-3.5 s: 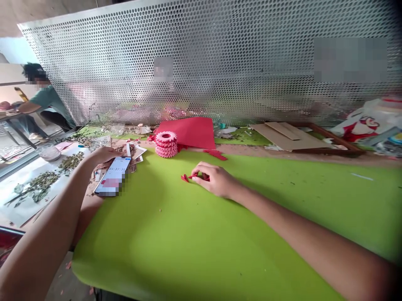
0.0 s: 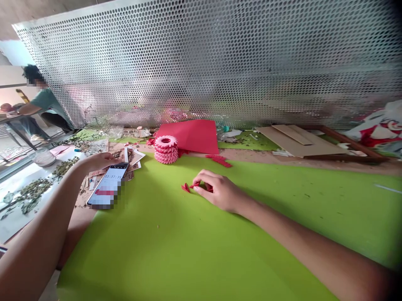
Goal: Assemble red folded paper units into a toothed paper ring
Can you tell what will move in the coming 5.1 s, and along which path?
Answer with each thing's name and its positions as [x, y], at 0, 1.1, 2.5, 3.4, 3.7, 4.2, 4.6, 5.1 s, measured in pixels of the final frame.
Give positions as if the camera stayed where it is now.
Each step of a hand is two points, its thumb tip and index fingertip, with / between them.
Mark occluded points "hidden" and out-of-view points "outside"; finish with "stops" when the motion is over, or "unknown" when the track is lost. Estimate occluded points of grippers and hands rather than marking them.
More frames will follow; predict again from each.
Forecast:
red folded paper unit: [185, 187] [185, 187] [182, 191] [188, 190] [190, 193] [190, 190] [193, 191] [197, 195]
red folded paper unit: [208, 187] [208, 187] [206, 180] [206, 195] [210, 193] [206, 192] [208, 191] [202, 197]
right hand: [195, 187]/[194, 187] [195, 187]/[195, 187] [203, 181]/[206, 177] [201, 195]/[198, 198] [203, 193]/[195, 189] [199, 197]/[197, 192] [207, 186]/[202, 192] [197, 202]/[201, 208]

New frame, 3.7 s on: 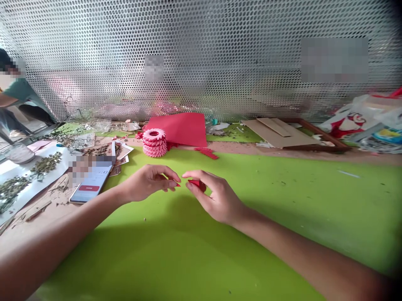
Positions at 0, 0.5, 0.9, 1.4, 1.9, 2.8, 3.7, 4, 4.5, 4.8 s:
red folded paper unit: [177, 184] [177, 182] [179, 182] [183, 186] [182, 189] [178, 187] [179, 175] stops
red folded paper unit: [195, 183] [192, 182] [193, 182] [187, 188] [186, 189] [186, 186] [192, 180] [193, 177] [191, 177] [192, 181]
left hand: [177, 185]/[178, 182] [177, 183]/[174, 177] [179, 186]/[176, 175] [182, 185]/[179, 172] [183, 195]/[184, 186] [181, 191]/[184, 184] [180, 181]/[180, 176] stops
right hand: [189, 184]/[181, 180] [185, 188]/[183, 183] [192, 177]/[188, 183] [183, 192]/[187, 198] [181, 191]/[183, 196] [182, 187]/[183, 192] [192, 173]/[188, 172] [188, 182]/[182, 174] [192, 177]/[188, 183] [191, 180]/[193, 196]

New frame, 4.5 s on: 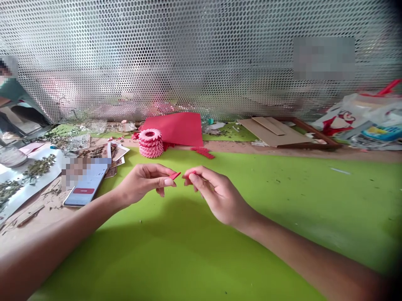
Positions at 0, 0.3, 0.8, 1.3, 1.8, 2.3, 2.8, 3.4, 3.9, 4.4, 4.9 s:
red folded paper unit: [175, 176] [176, 177] [177, 182] [177, 185] [175, 193] [175, 185] [176, 185] [174, 189] [170, 176] [174, 177] [176, 181]
red folded paper unit: [187, 177] [188, 181] [187, 188] [187, 194] [185, 197] [184, 182] [182, 184] [179, 189] hidden hidden hidden
left hand: [176, 182]/[175, 177] [176, 181]/[176, 178] [179, 187]/[178, 184] [179, 191]/[179, 188] [177, 196]/[180, 192] [176, 188]/[177, 183] [176, 187]/[177, 184] [178, 191]/[181, 180] [173, 179]/[176, 169] [175, 182]/[179, 176] [177, 186]/[180, 181]
right hand: [187, 177]/[184, 183] [187, 181]/[189, 196] [185, 182]/[192, 204] [184, 186]/[194, 208] [180, 195]/[192, 211] [184, 178]/[187, 192] [182, 183]/[185, 197] [180, 186]/[183, 201] [195, 178]/[197, 175] [189, 178]/[188, 175] [188, 182]/[185, 185]

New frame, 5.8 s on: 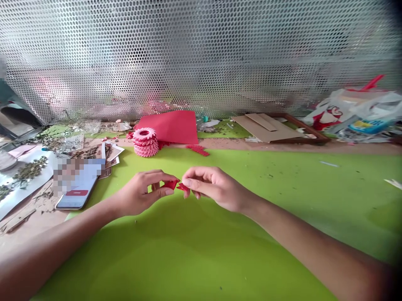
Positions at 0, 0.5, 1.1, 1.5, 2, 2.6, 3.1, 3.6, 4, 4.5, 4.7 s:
right hand: [179, 183]/[181, 190] [182, 177]/[183, 187] [178, 181]/[183, 189] [177, 181]/[181, 191] [178, 178]/[181, 188] [179, 179]/[179, 187] [178, 179]/[178, 182] stops

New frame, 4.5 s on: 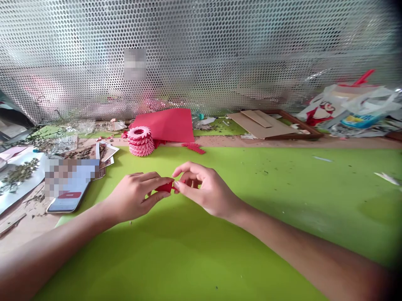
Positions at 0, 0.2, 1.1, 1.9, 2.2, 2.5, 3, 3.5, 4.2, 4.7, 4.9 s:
red folded paper unit: [165, 187] [164, 186] [164, 182] [166, 184] [167, 187] [167, 185] [168, 186] [168, 186] [161, 179] [159, 178] [158, 177]
red folded paper unit: [175, 188] [175, 186] [173, 177] [173, 181] hidden hidden hidden hidden hidden hidden hidden
left hand: [166, 191]/[173, 184] [165, 189]/[174, 183] [164, 186]/[168, 177] [164, 188]/[171, 176] [165, 189]/[172, 179] [164, 189]/[172, 179] [163, 188]/[171, 178] [164, 190]/[172, 178] [162, 184]/[167, 174] [159, 182]/[166, 169] [159, 181]/[165, 169]
right hand: [174, 183]/[173, 179] [174, 183]/[173, 179] [171, 179]/[174, 194] [170, 184]/[175, 198] [169, 188]/[174, 200] [170, 183]/[173, 196] [172, 180]/[176, 196] [170, 180]/[175, 195] [167, 159]/[167, 159] [154, 147]/[156, 144] [158, 146]/[158, 139]

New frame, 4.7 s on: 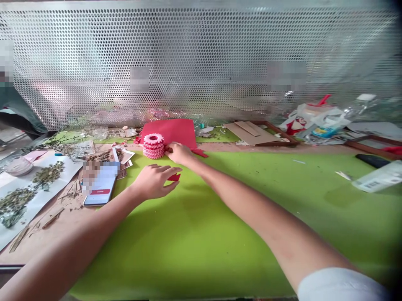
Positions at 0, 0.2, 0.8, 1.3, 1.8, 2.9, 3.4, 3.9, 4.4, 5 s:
red folded paper unit: hidden hidden hidden hidden hidden [174, 149] [178, 156] stops
right hand: [164, 152]/[165, 149] [167, 151]/[167, 146] [167, 150]/[168, 146] [174, 146]/[177, 147] unknown

